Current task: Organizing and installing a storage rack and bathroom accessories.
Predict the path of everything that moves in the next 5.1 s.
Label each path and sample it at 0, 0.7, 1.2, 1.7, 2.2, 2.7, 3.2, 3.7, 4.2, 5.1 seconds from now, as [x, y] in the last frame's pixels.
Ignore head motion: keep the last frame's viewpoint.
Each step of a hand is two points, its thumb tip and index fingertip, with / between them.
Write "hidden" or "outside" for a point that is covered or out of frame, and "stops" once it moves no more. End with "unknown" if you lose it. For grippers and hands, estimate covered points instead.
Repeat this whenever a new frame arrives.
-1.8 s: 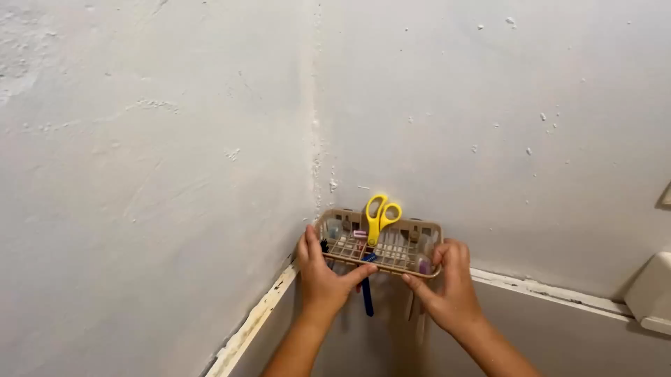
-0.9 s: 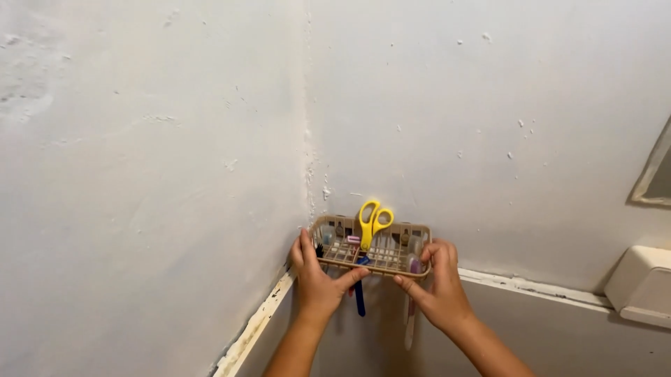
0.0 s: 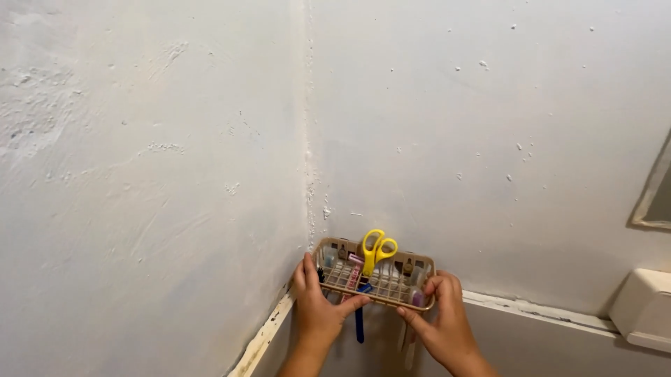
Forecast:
beige plastic basket rack: [374, 274] [373, 277] [372, 296] [373, 321] [370, 316] [367, 315] [367, 313] [369, 312] [365, 312] [363, 314]
yellow scissors: [375, 251] [374, 252] [371, 271] [369, 315] [368, 305] [367, 300] stops
blue razor: [360, 314] [362, 318] [361, 339] [362, 364] [360, 359] [358, 356] stops
purple and white toothbrush: [415, 319] [415, 333] [418, 355] [417, 373] outside [411, 371] [410, 366] [413, 366] [408, 371] [405, 376]
left hand: [367, 298]/[305, 255] [365, 303]/[300, 261] [361, 326]/[296, 282] [361, 352]/[297, 304] [359, 346]/[296, 301] [359, 341]/[297, 306] [356, 341]/[302, 309] [358, 340]/[304, 307] [355, 341]/[303, 309] [356, 341]/[309, 313]
right hand: [402, 309]/[426, 291] [399, 314]/[424, 281] [402, 339]/[428, 304] [402, 364]/[428, 333] [399, 358]/[425, 327] [395, 355]/[422, 327] [392, 353]/[421, 327] stops

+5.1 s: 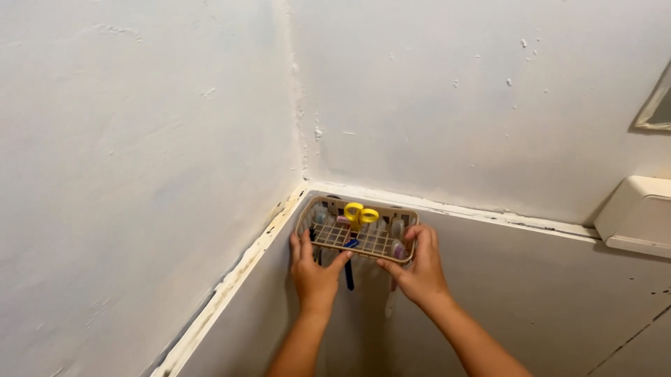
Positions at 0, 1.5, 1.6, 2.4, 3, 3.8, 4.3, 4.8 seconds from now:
beige plastic basket rack: [356, 229] [353, 242] [352, 242] [359, 235] [366, 230] [372, 230] stops
purple and white toothbrush: [393, 281] [392, 280] [393, 280] [399, 280] [400, 280] [403, 276] stops
left hand: [349, 253]/[306, 229] [342, 269]/[308, 246] [341, 271]/[307, 248] [327, 249]/[308, 235] [333, 264]/[324, 217] [332, 210]/[338, 202] [335, 210]/[337, 206] [339, 210]/[332, 196]
right hand: [380, 260]/[408, 237] [378, 275]/[397, 242] [377, 274]/[397, 244] [382, 269]/[407, 249] [383, 260]/[412, 241] [389, 259]/[417, 236] stops

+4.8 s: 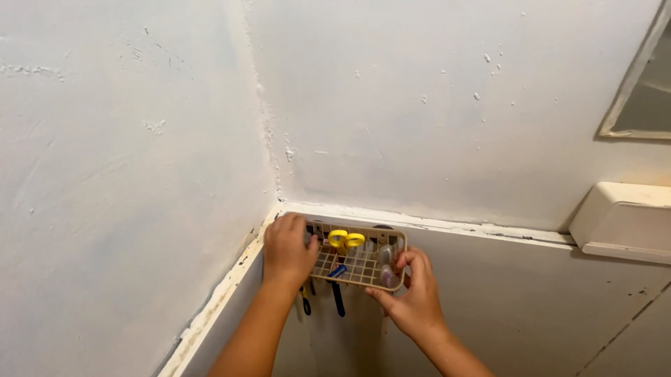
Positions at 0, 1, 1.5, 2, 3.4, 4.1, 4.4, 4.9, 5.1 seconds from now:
beige plastic basket rack: [351, 257] [346, 269] [338, 273] [335, 273] [328, 285] [331, 275] [331, 275] [336, 273] [343, 274]
yellow scissors: [345, 241] [346, 252] [337, 254] [335, 253] [327, 263] [329, 255] [331, 258] [336, 260] [353, 258]
blue razor: [337, 291] [342, 306] [337, 309] [334, 310] [331, 316] [330, 300] [333, 307] [335, 305] [339, 319]
purple and white toothbrush: [386, 298] [389, 319] [383, 323] [380, 326] [377, 342] [375, 325] [377, 327] [375, 324] [382, 332]
white and gray toothbrush: hidden hidden hidden hidden [368, 284] [362, 316] [374, 316] [379, 298] [381, 302]
black and yellow toothbrush: [304, 293] [300, 284] [293, 288] [291, 287] [285, 292] [288, 283] [287, 281] [293, 284] [295, 286]
left hand: [313, 236]/[305, 222] [305, 279]/[288, 275] [301, 288]/[277, 281] [295, 287]/[278, 282] [294, 302]/[292, 298] [299, 284]/[301, 284] [300, 285]/[304, 284] [301, 281]/[291, 290] [357, 264]/[353, 268]
right hand: [370, 288]/[397, 267] [376, 305]/[400, 275] [377, 316]/[392, 271] [375, 321]/[394, 266] [399, 275]/[379, 283] [379, 256]/[373, 260] [380, 261]/[374, 268] [385, 256]/[377, 262] [393, 247]/[377, 260]

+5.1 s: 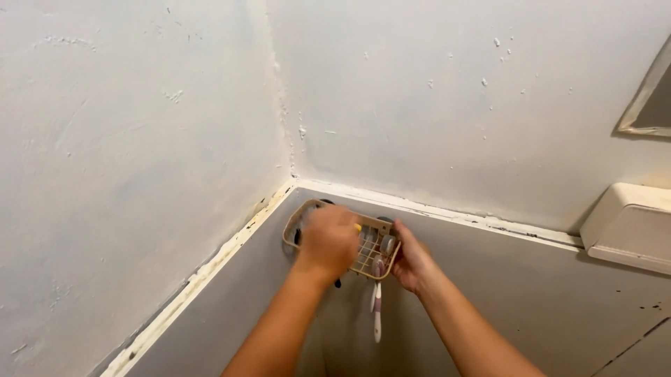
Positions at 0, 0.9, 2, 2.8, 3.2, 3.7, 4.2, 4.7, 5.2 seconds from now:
beige plastic basket rack: [346, 241] [343, 243] [341, 242] [339, 236] [337, 235] [337, 233] [337, 230] [337, 240] [334, 241]
yellow scissors: [358, 227] [339, 223] [339, 228] [338, 222] [335, 219] [335, 217] [335, 214] [335, 221] [331, 223]
blue razor: [338, 283] [344, 287] [330, 269] [332, 263] [328, 260] [327, 257] [326, 251] [325, 260] [326, 262]
purple and white toothbrush: [377, 299] [381, 298] [372, 291] [373, 284] [369, 279] [364, 277] [363, 273] [365, 282] [366, 284]
white and gray toothbrush: [381, 272] [373, 295] [379, 260] [376, 267] [370, 267] [366, 266] hidden hidden hidden
black and yellow toothbrush: [299, 246] [305, 253] [299, 274] [296, 262] [294, 262] [293, 256] [295, 263] stops
left hand: [355, 228]/[351, 232] [383, 231]/[381, 226] [299, 217]/[300, 218] [308, 209]/[310, 202] [323, 209]/[319, 201] [327, 207]/[318, 193] [329, 205]/[317, 194] [328, 211]/[317, 199] [320, 216]/[315, 199]
right hand: [398, 220]/[381, 231] [402, 226]/[389, 236] [395, 223]/[382, 234] [397, 218]/[384, 230] [390, 212]/[377, 227] [392, 212]/[376, 227] [383, 215]/[395, 231] [374, 221]/[378, 207] [372, 221]/[376, 207]

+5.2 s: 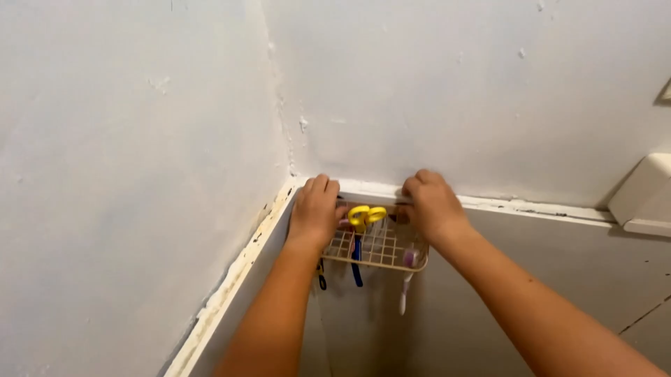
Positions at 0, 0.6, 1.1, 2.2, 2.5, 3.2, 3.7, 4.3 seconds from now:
beige plastic basket rack: [370, 237] [364, 235] [362, 233] [358, 246] [359, 246] outside stops
yellow scissors: [365, 217] [360, 213] [360, 212] [362, 226] [365, 227] outside stops
blue razor: [356, 261] [355, 258] [353, 259] [324, 271] [330, 275] hidden hidden outside
purple and white toothbrush: [407, 281] [401, 279] [396, 278] [378, 297] [370, 299] hidden hidden outside
left hand: [343, 210]/[336, 191] [328, 214]/[316, 197] [329, 214]/[317, 197] [316, 216]/[319, 198] [321, 220]/[320, 196] [335, 298]/[325, 283] outside outside
right hand: [404, 210]/[407, 193] [399, 210]/[403, 192] [399, 212]/[401, 193] [405, 251]/[406, 237] [405, 246]/[405, 232] [443, 298]/[454, 277] [464, 376]/[462, 362] outside

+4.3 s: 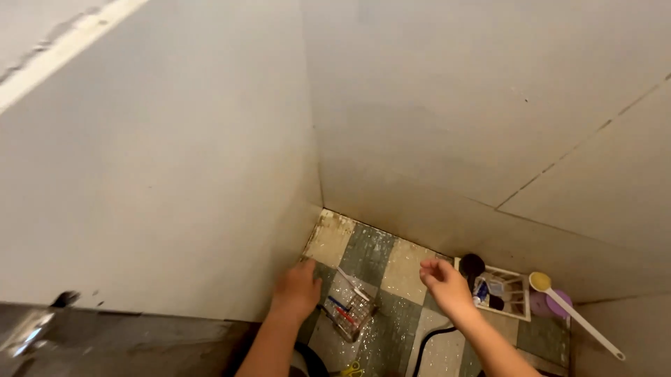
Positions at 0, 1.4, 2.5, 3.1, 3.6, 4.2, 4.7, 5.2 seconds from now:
beige plastic basket rack: [351, 313] [351, 316] [353, 299] [382, 305] [380, 298] [361, 282] [361, 275] [362, 270]
blue razor: [339, 305] [339, 305] [361, 306] [375, 303] [387, 301] [372, 288] [373, 280] [373, 278]
purple and white toothbrush: [350, 282] [350, 282] hidden hidden [400, 271] [378, 293] [386, 269] [418, 254]
white and gray toothbrush: hidden hidden [378, 300] [381, 263] [426, 246] [372, 283] [383, 261] [419, 244]
black and yellow toothbrush: hidden hidden [346, 318] [393, 323] [392, 316] [370, 316] [381, 304] [392, 293]
left hand: [317, 279]/[312, 269] [374, 301]/[374, 286] [347, 291]/[343, 279] [368, 283]/[362, 276] [362, 281]/[355, 276] [342, 278]/[334, 275] [363, 282]/[347, 279] [357, 278]/[348, 272]
right hand: [424, 274]/[423, 266] [391, 310]/[385, 303] [394, 310]/[395, 315] [375, 280]/[384, 273] [405, 260]/[412, 259] [379, 307]/[386, 299] [384, 287]/[385, 284] [405, 267]/[409, 270]

